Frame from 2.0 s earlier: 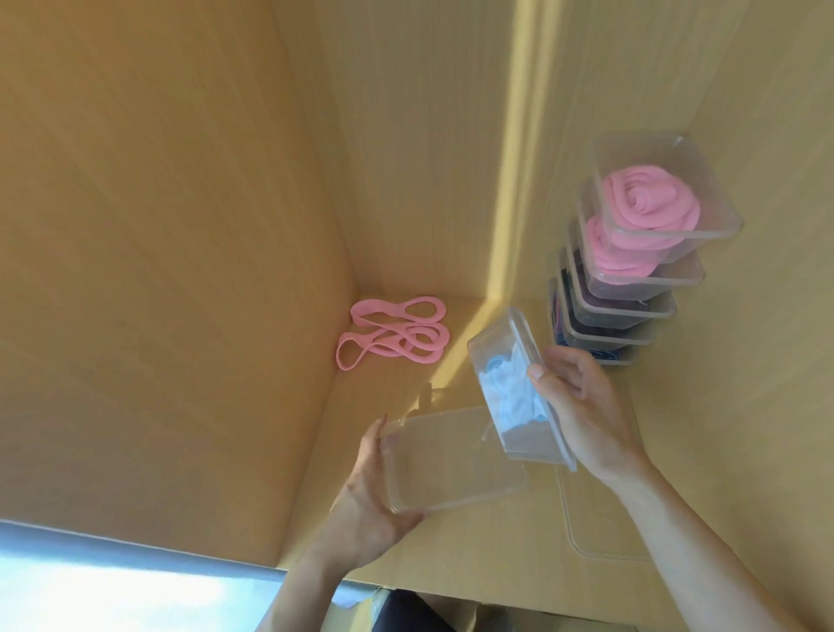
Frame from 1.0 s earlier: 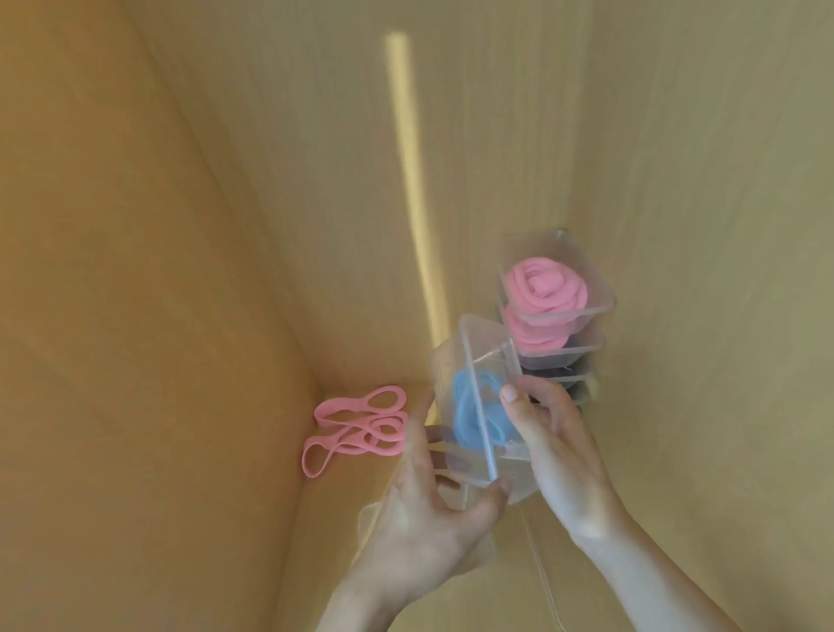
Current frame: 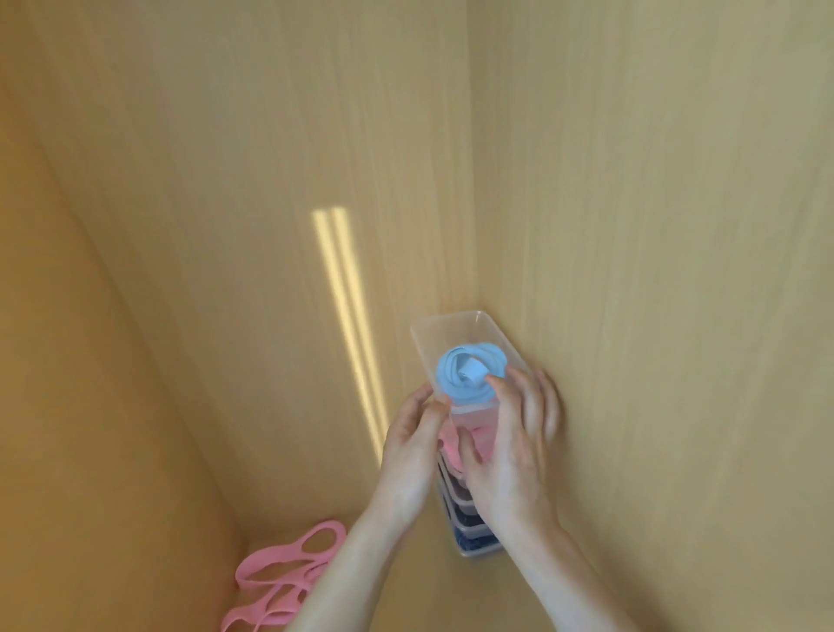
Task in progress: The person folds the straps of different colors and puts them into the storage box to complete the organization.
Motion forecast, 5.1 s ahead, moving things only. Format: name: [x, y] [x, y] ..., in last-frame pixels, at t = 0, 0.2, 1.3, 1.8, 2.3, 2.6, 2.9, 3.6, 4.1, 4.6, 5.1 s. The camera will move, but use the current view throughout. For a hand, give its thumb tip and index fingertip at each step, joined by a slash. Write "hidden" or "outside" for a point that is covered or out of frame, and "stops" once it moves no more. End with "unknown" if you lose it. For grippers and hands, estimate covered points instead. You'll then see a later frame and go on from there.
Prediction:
pink looped straps: [284, 580] [284, 580] [284, 580] [284, 580] [286, 585] [286, 583] [301, 551] [316, 456] [316, 443] [331, 411] [341, 419]
left hand: [449, 395]/[455, 382] [448, 387]/[472, 381] outside outside/[310, 604] [315, 607]/[325, 586] [330, 602]/[325, 611] [299, 520]/[310, 524] [286, 394]/[299, 397] [292, 339]/[307, 352] [264, 308]/[286, 300] [271, 297]/[295, 293]
right hand: [465, 426]/[494, 379] [464, 412]/[491, 376] [390, 556]/[371, 566] [376, 583]/[357, 594] [430, 583]/[414, 587] [423, 583]/[406, 592] [422, 580]/[405, 593] [411, 495]/[395, 504] [352, 462]/[350, 459] [347, 445]/[347, 455] [359, 444]/[350, 453]

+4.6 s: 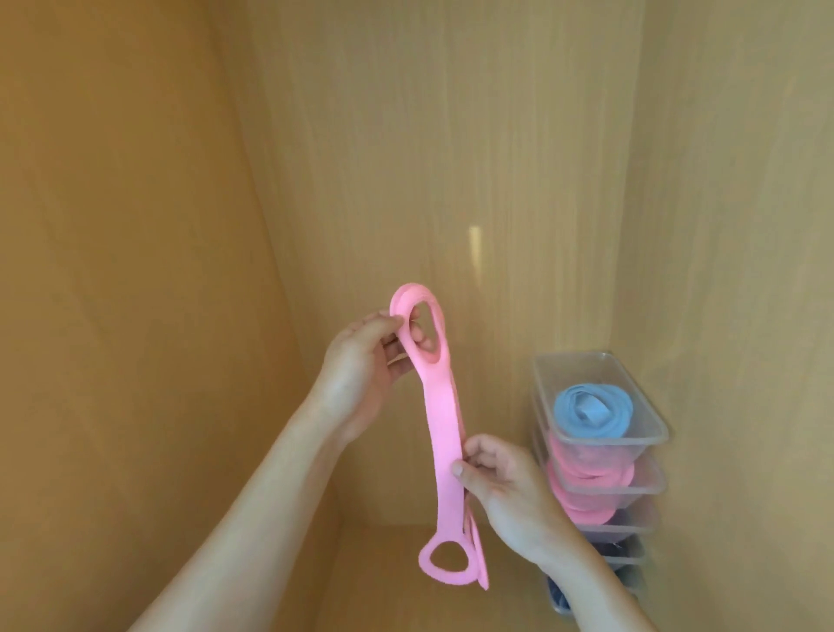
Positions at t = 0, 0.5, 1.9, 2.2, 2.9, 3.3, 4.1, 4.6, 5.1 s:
pink looped straps: [444, 430] [456, 441] [463, 435] [471, 450] [456, 448] [466, 421] [439, 425] [448, 438] [450, 434]
left hand: [401, 323]/[421, 319] [409, 315]/[431, 315] [449, 335]/[474, 343] [441, 337]/[461, 350] [414, 338]/[441, 335] [474, 523]/[470, 490] [416, 528]/[421, 543] [455, 527]/[439, 486] [457, 474]/[461, 464]
right hand: [456, 467]/[454, 477] [469, 471]/[460, 477] [475, 342]/[494, 326] [492, 328]/[489, 331] [451, 325]/[458, 323] [448, 308]/[460, 303] [432, 307]/[442, 303] [432, 323]/[441, 316] [436, 313]/[446, 308]

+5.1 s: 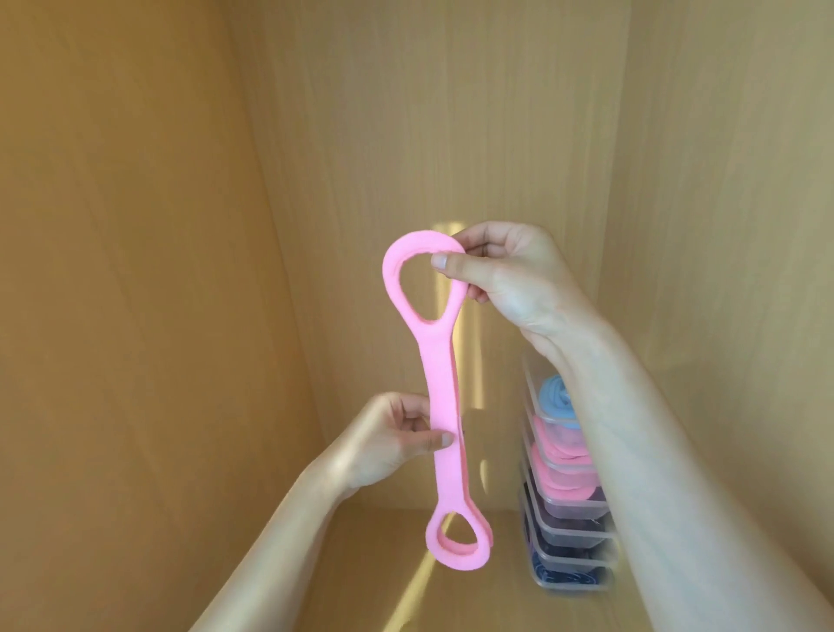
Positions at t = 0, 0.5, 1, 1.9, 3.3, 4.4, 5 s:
pink looped straps: [443, 397] [407, 387] [394, 372] [430, 405] [442, 498] [427, 518] [432, 529]
left hand: [449, 441]/[454, 431] [401, 416]/[407, 399] [360, 352]/[369, 330] [403, 357]/[420, 327] [388, 479]/[406, 482] [415, 505]/[432, 499] [426, 512]/[447, 513]
right hand: [432, 262]/[444, 257] [491, 288]/[507, 277] [474, 398]/[466, 388] [449, 475]/[426, 457] [454, 527]/[437, 475] [450, 534]/[441, 497] [460, 547]/[467, 530]

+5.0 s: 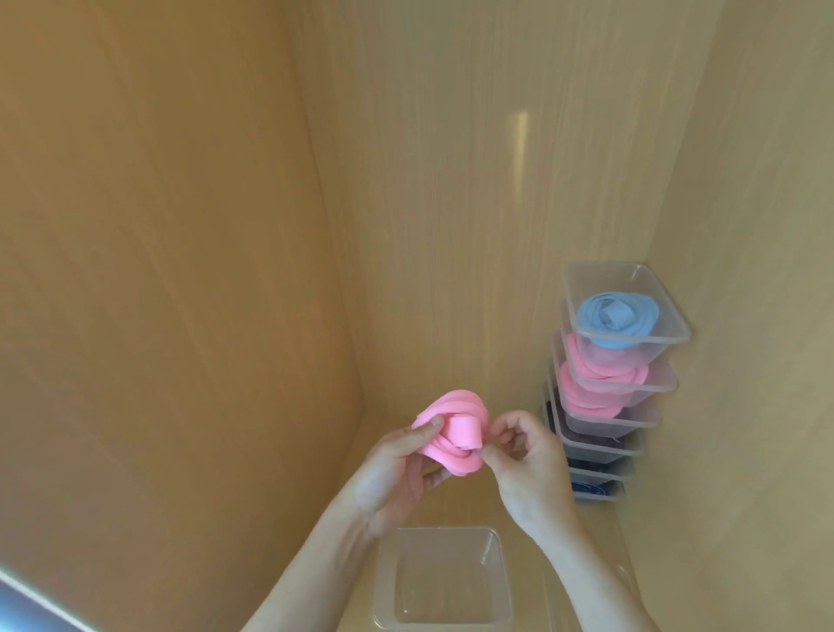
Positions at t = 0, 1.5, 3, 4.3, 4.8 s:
pink looped straps: [452, 431] [450, 570] [439, 576] stops
clear plastic lid: [593, 599] [593, 599] [598, 631] [460, 548] [440, 559]
left hand: [447, 415]/[467, 420] [430, 566]/[423, 531] [481, 611]/[500, 603] [390, 545]/[386, 507] [383, 564]/[397, 524]
right hand: [478, 452]/[486, 437] [455, 564]/[476, 556] outside [506, 533]/[511, 522] [492, 555]/[488, 536]

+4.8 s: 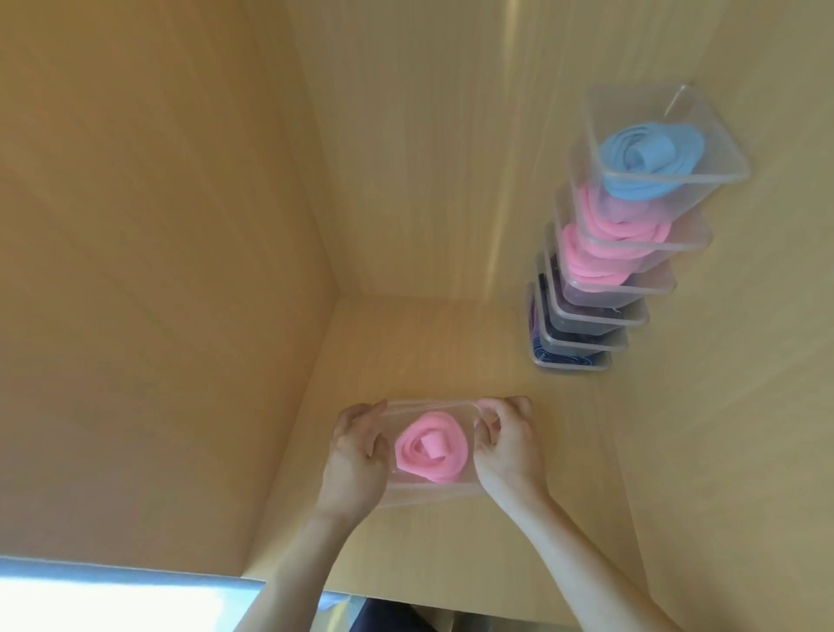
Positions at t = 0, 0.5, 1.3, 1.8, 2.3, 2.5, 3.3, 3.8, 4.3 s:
clear plastic box: [430, 456] [432, 450] [427, 447] [428, 448] [433, 430] [441, 429] [599, 124] [698, 35] [698, 24]
pink looped straps: [431, 447] [431, 447] [431, 447] [431, 447] [437, 437] [441, 434] [595, 158] [679, 68] [685, 58]
clear plastic lid: [437, 443] [435, 445] [428, 445] [430, 446] [440, 427] [452, 422] [617, 154] [696, 56] [695, 44]
left hand: [374, 439]/[385, 403] [378, 424]/[395, 393] [392, 402]/[399, 399] [430, 426]/[429, 385] [415, 449]/[381, 388] [437, 476]/[409, 377] [516, 276]/[471, 199] [494, 249]/[485, 199] [494, 260]/[495, 210]
right hand: [480, 421]/[476, 406] [492, 420]/[482, 403] [458, 420]/[455, 383] [455, 424]/[451, 391] [486, 426]/[481, 404] [500, 432]/[495, 412] [549, 278]/[658, 184] [610, 163]/[723, 88] [612, 149]/[794, 31]

